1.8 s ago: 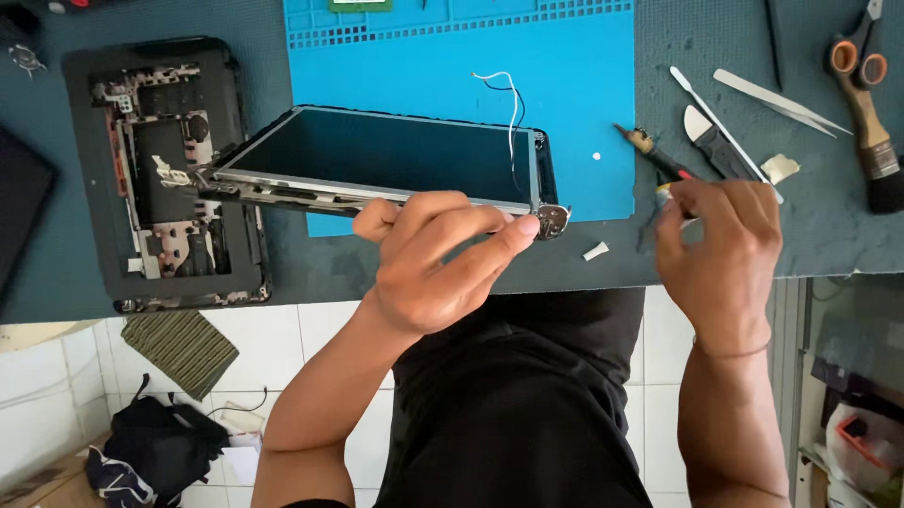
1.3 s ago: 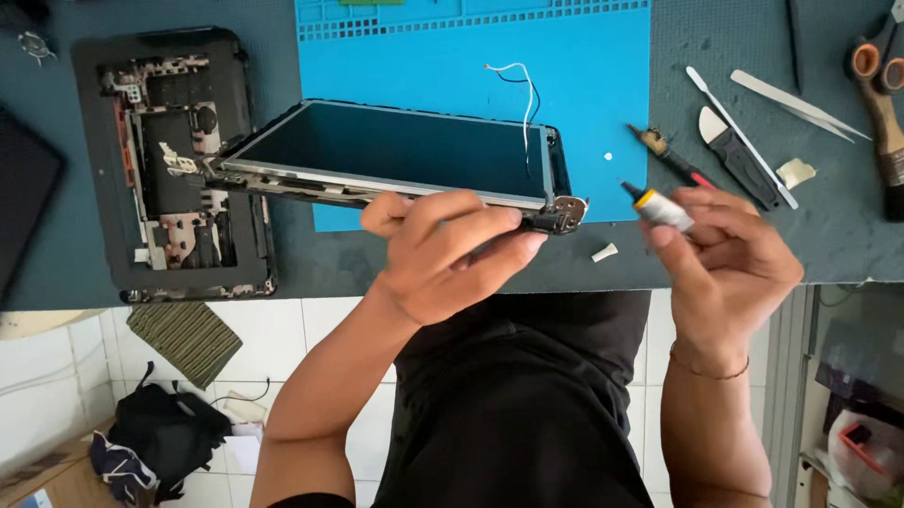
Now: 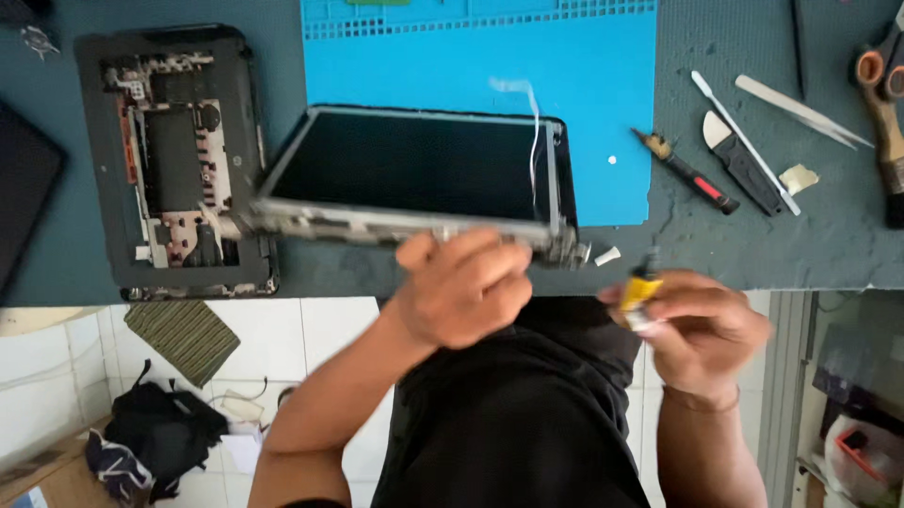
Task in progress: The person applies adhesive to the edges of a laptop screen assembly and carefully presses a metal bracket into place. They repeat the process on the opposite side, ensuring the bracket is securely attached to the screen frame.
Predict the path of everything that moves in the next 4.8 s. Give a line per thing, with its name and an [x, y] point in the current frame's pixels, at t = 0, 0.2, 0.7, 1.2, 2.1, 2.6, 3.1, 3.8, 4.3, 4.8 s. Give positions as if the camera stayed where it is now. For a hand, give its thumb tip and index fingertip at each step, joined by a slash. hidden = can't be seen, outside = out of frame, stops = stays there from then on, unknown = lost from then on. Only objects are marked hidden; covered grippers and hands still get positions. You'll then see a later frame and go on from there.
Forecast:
laptop screen assembly: [414, 174] [424, 186] [431, 167] stops
yellow glue tube: [640, 292] [673, 271] [627, 280] [560, 322] [576, 327] [579, 338] [579, 335] [587, 338] [590, 330] [661, 294]
left hand: [514, 284]/[524, 286] [496, 267]/[512, 306] [517, 261]/[520, 268] [554, 332]/[548, 360] [566, 346]/[549, 369] [579, 364]/[555, 374] [578, 365]/[557, 373] [580, 357]/[539, 382] [584, 352]/[543, 377] [505, 246]/[505, 249]
right hand: [638, 331]/[647, 315] [654, 289]/[669, 296] [605, 299]/[623, 294] [566, 339]/[568, 341] [579, 349]/[599, 360] [583, 355]/[586, 371] [583, 350]/[600, 379] [587, 349]/[578, 374] [597, 341]/[594, 361] [660, 305]/[679, 333]

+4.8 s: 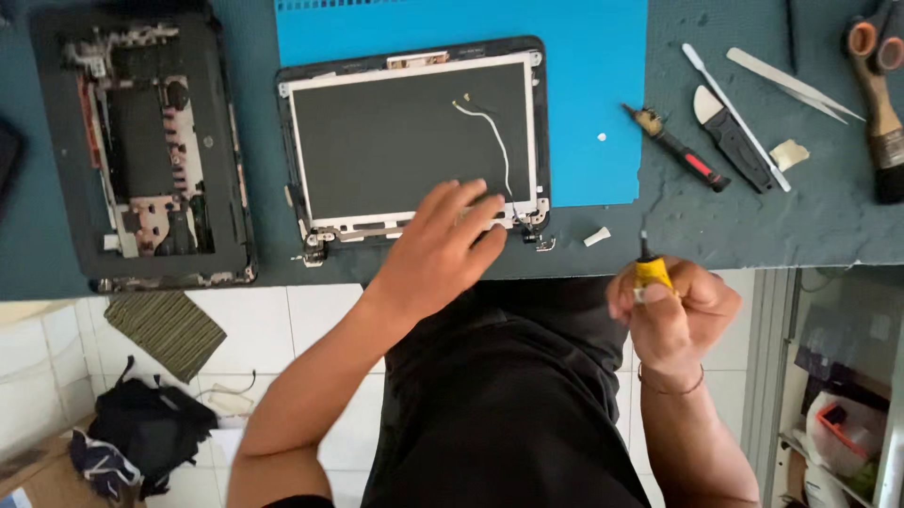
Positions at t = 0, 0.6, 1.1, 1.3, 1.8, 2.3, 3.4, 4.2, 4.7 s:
laptop screen assembly: [414, 143] [398, 145] [371, 127] stops
yellow glue tube: [651, 272] [614, 221] [619, 257] [628, 251] [597, 237] [591, 235] [589, 238] stops
left hand: [492, 227]/[492, 229] [486, 239]/[489, 231] [492, 187]/[518, 173] [475, 174]/[516, 180] [461, 169]/[517, 185] [460, 172]/[519, 189] [486, 187]/[518, 193] stops
right hand: [650, 283]/[669, 312] [613, 235]/[621, 267] [611, 274]/[659, 277] [622, 264]/[635, 232] [597, 249]/[608, 219] [592, 245]/[604, 217] [599, 249]/[606, 221] [595, 246]/[604, 216] [590, 246]/[599, 215]

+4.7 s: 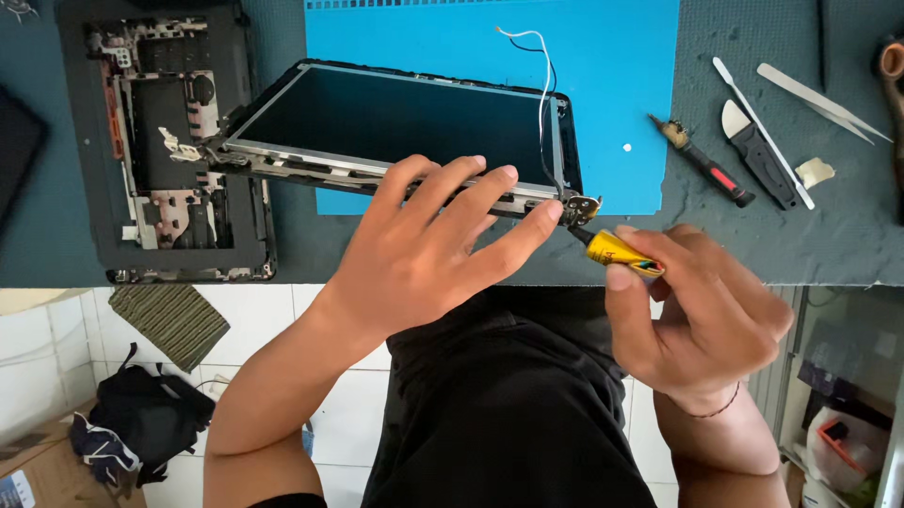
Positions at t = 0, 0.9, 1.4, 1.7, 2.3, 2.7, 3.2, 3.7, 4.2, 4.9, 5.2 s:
laptop screen assembly: [407, 131] [403, 133] [403, 132] [403, 131] [412, 129] [416, 131] [419, 128] [416, 129] [418, 131] [428, 135] [444, 151]
yellow glue tube: [616, 251] [628, 235] [626, 238] [631, 254] [711, 223] [649, 178] [647, 240] [661, 216] [659, 251] [637, 263] [640, 274]
left hand: [518, 202]/[555, 209] [503, 199]/[550, 211] [495, 194]/[551, 209] [490, 193]/[549, 209] [488, 183]/[557, 209] [501, 190]/[558, 211] [488, 188]/[559, 212] [492, 192]/[558, 211] [510, 198]/[516, 215] [501, 210]/[514, 228] [513, 237]/[510, 257]
right hand: [623, 261]/[632, 230] [631, 236]/[627, 219] [628, 244]/[630, 221] [635, 260]/[633, 237] [713, 234]/[713, 210] [644, 200]/[655, 172] [640, 255]/[671, 229] [663, 247]/[716, 221] [670, 287]/[664, 282] [641, 292]/[647, 291] [639, 302]/[647, 300]

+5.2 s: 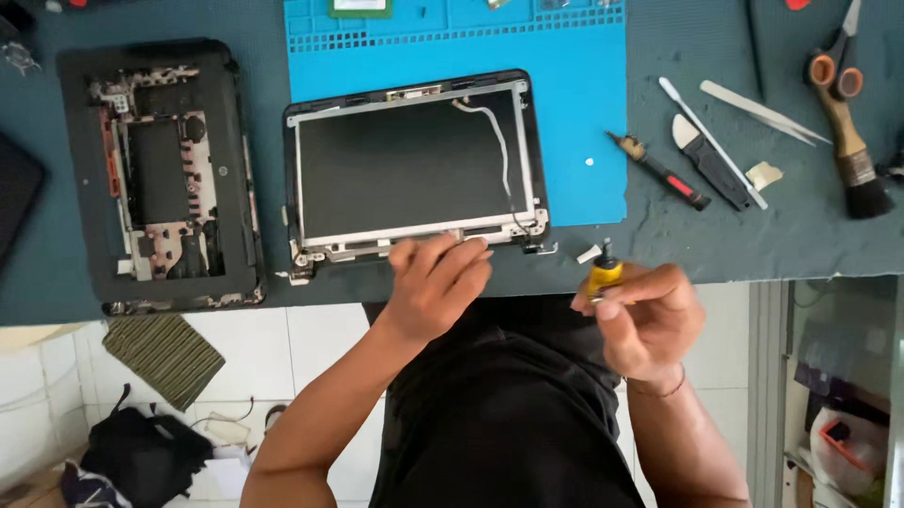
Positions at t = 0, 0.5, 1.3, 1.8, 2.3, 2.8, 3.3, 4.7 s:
yellow glue tube: [605, 275] [618, 289] [593, 327] [607, 313] [624, 321] [604, 321] [580, 300] [556, 305]
left hand: [487, 249]/[486, 267] [491, 245]/[481, 256] [555, 310]/[562, 311] [534, 286]/[538, 293] [585, 315]/[577, 305] [582, 311]/[582, 299] [569, 302]/[575, 292] [555, 296]/[531, 288]
right hand: [605, 301]/[613, 299] [633, 304]/[632, 303] [605, 336]/[600, 342] [618, 329]/[616, 333] [616, 332]/[610, 295] [601, 331]/[590, 301] [570, 318]/[588, 277] [564, 295]/[567, 320]

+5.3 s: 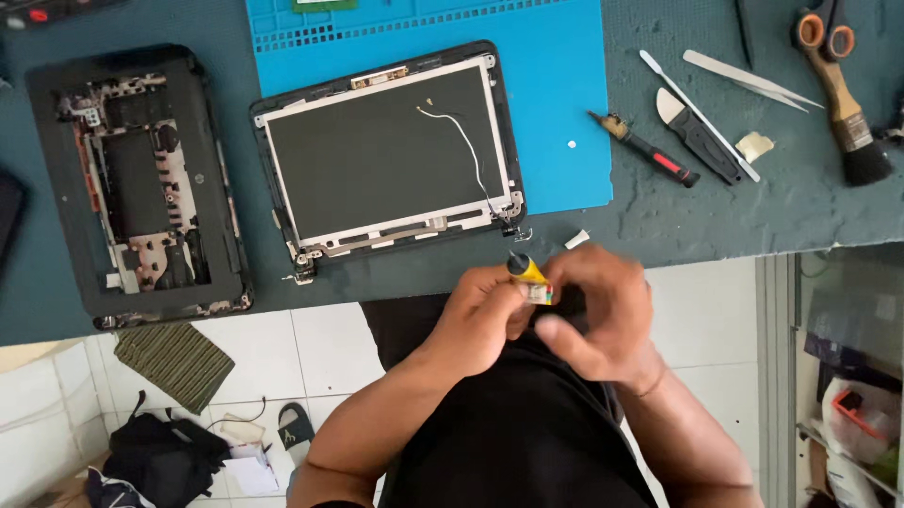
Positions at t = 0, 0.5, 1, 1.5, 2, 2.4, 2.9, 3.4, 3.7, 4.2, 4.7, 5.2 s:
laptop screen assembly: [386, 155] [386, 155] [386, 155] [386, 155] [386, 155] [386, 155] [386, 155] [386, 155] [381, 153] [327, 152] [307, 146] [306, 148]
yellow glue tube: [530, 277] [549, 281] [540, 284] [545, 296] [545, 306] [552, 313] [538, 295] [608, 261] [598, 243] [608, 249] [539, 240] [546, 237]
left hand: [530, 288]/[517, 314] [537, 289]/[532, 330] [533, 293]/[517, 334] [545, 307]/[523, 340] [551, 325]/[523, 351] [555, 335]/[524, 362] [538, 317]/[505, 348] [468, 224]/[469, 214] [475, 223]/[481, 215] [440, 219]/[447, 207] [430, 205]/[441, 192] [421, 200]/[455, 202]
right hand: [539, 322]/[547, 289] [557, 292]/[554, 297] [547, 304]/[589, 289] [550, 302]/[551, 322] [549, 321]/[551, 331] [561, 326]/[562, 349] [562, 306]/[562, 340] [612, 271]/[635, 294] [588, 259]/[607, 235] [608, 267]/[627, 257] [536, 247]/[551, 233] [559, 229]/[563, 219]

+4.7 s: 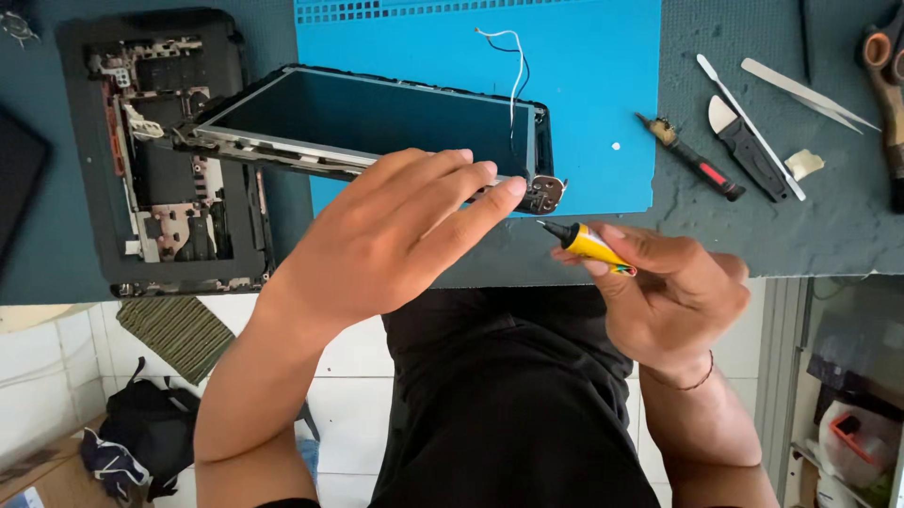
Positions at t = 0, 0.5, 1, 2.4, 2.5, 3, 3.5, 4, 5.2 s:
laptop screen assembly: [376, 128] [372, 130] [370, 133] [360, 142] stops
yellow glue tube: [592, 246] [597, 242] [590, 237] [601, 225] [603, 226] [594, 245] [587, 248] stops
left hand: [487, 199]/[510, 188] [477, 194]/[521, 199] [468, 197]/[520, 207] [482, 222]/[513, 221] [483, 228]/[515, 222] [486, 227]/[514, 222] [486, 233]/[515, 221] [488, 226]/[513, 217] [482, 223]/[514, 213]
right hand: [587, 252]/[606, 239] [612, 235]/[618, 225] [608, 231]/[610, 226] [605, 231]/[600, 212] [608, 231]/[606, 215] [598, 250]/[612, 234] [590, 258]/[604, 234] stops

